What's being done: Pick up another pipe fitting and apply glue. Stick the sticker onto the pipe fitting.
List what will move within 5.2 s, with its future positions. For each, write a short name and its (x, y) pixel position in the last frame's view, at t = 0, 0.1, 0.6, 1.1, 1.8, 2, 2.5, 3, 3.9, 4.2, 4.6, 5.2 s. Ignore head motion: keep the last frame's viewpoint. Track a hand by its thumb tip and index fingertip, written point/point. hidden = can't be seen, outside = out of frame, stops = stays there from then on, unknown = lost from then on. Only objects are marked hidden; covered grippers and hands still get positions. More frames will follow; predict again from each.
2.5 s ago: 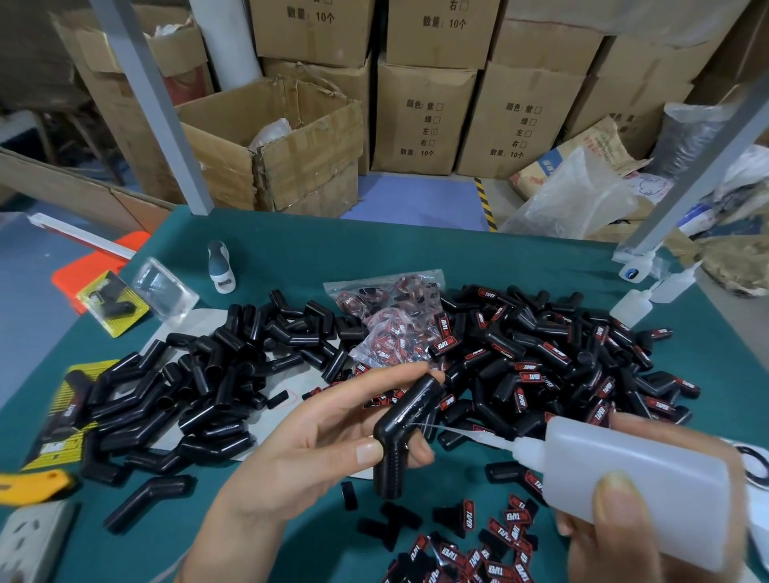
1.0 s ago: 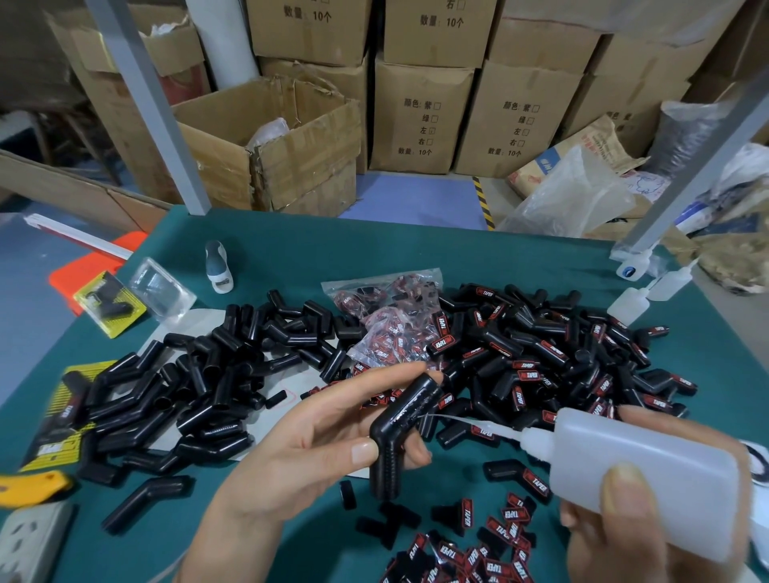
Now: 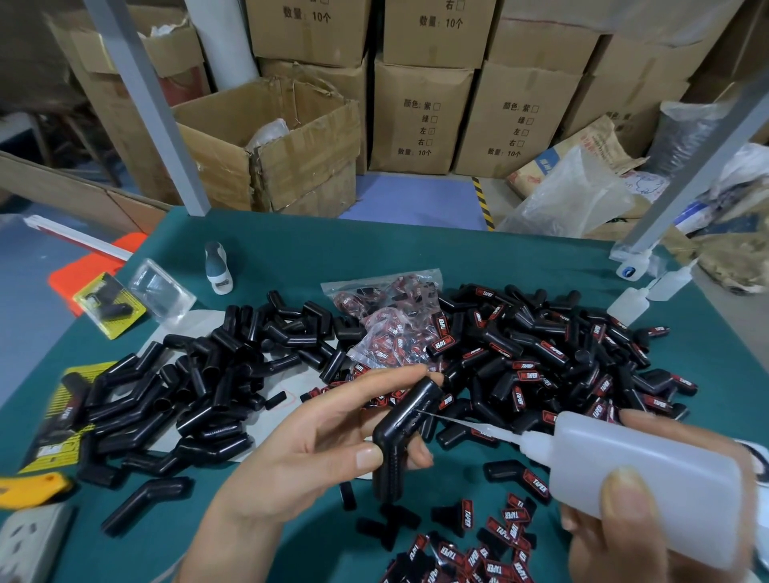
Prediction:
white glue bottle with needle tip: hidden hidden hidden hidden hidden hidden hidden hidden hidden (470, 441) (448, 445) (447, 448)

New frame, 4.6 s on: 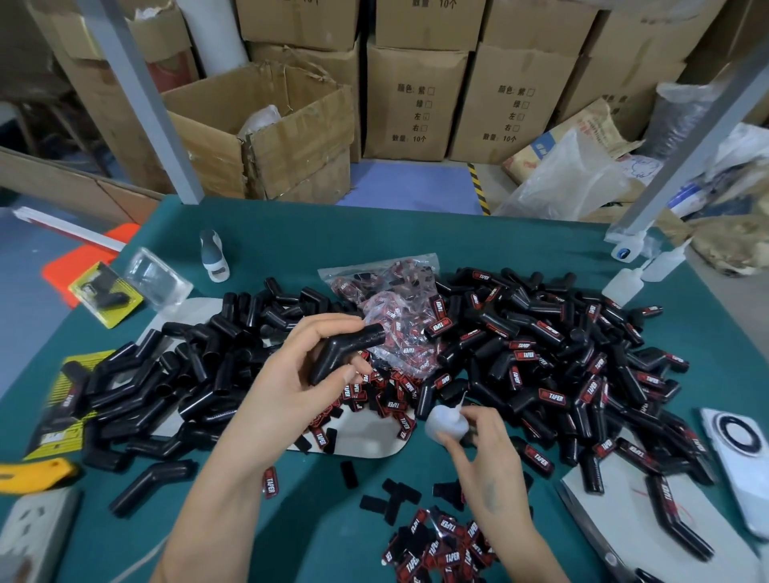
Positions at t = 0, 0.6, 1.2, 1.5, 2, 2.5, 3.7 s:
black angled pipe fitting: (340, 346) (344, 339) (359, 352) (357, 355) (352, 352) (367, 353) (387, 363)
red and black logo sticker: (464, 490) (464, 490) (467, 488) (470, 473) hidden hidden (415, 409)
left hand: (350, 367)/(365, 331) (348, 349)/(349, 322) (362, 362)/(362, 326) (356, 360)/(353, 315) (347, 354)/(324, 294) (361, 358)/(344, 290) (381, 394)/(370, 308)
right hand: (437, 434)/(452, 422) (474, 490)/(468, 472) (464, 490)/(464, 481) (481, 497)/(487, 495) (447, 507)/(448, 504) (479, 502)/(470, 511) (415, 409)/(448, 392)

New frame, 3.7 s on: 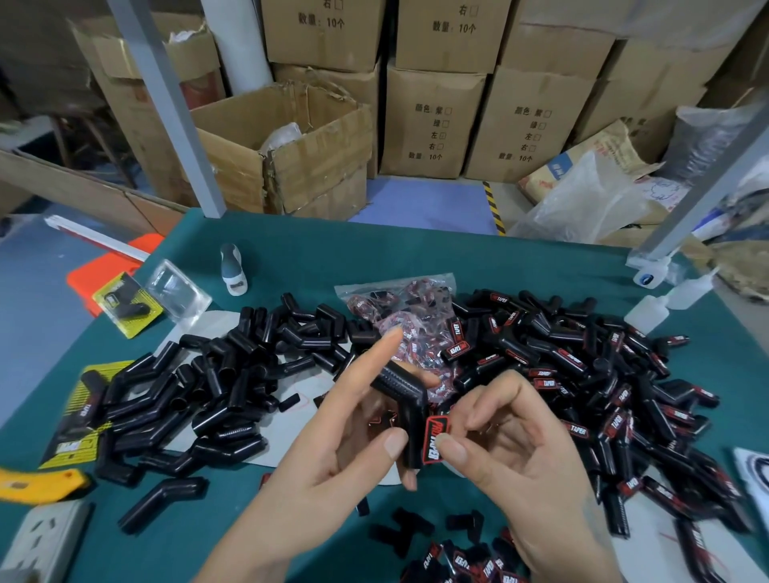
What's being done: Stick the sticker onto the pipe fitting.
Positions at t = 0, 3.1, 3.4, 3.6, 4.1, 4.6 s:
black angled pipe fitting: (411, 394) hidden (417, 403) (417, 403) (373, 372) (374, 393)
red and black logo sticker: (435, 440) (428, 443) (429, 443) (429, 442) (399, 401) (408, 406)
right hand: (441, 447)/(474, 429) (435, 452)/(472, 438) (423, 460)/(451, 441) (436, 461)/(474, 445) (446, 428)/(457, 432) (399, 428)/(397, 406)

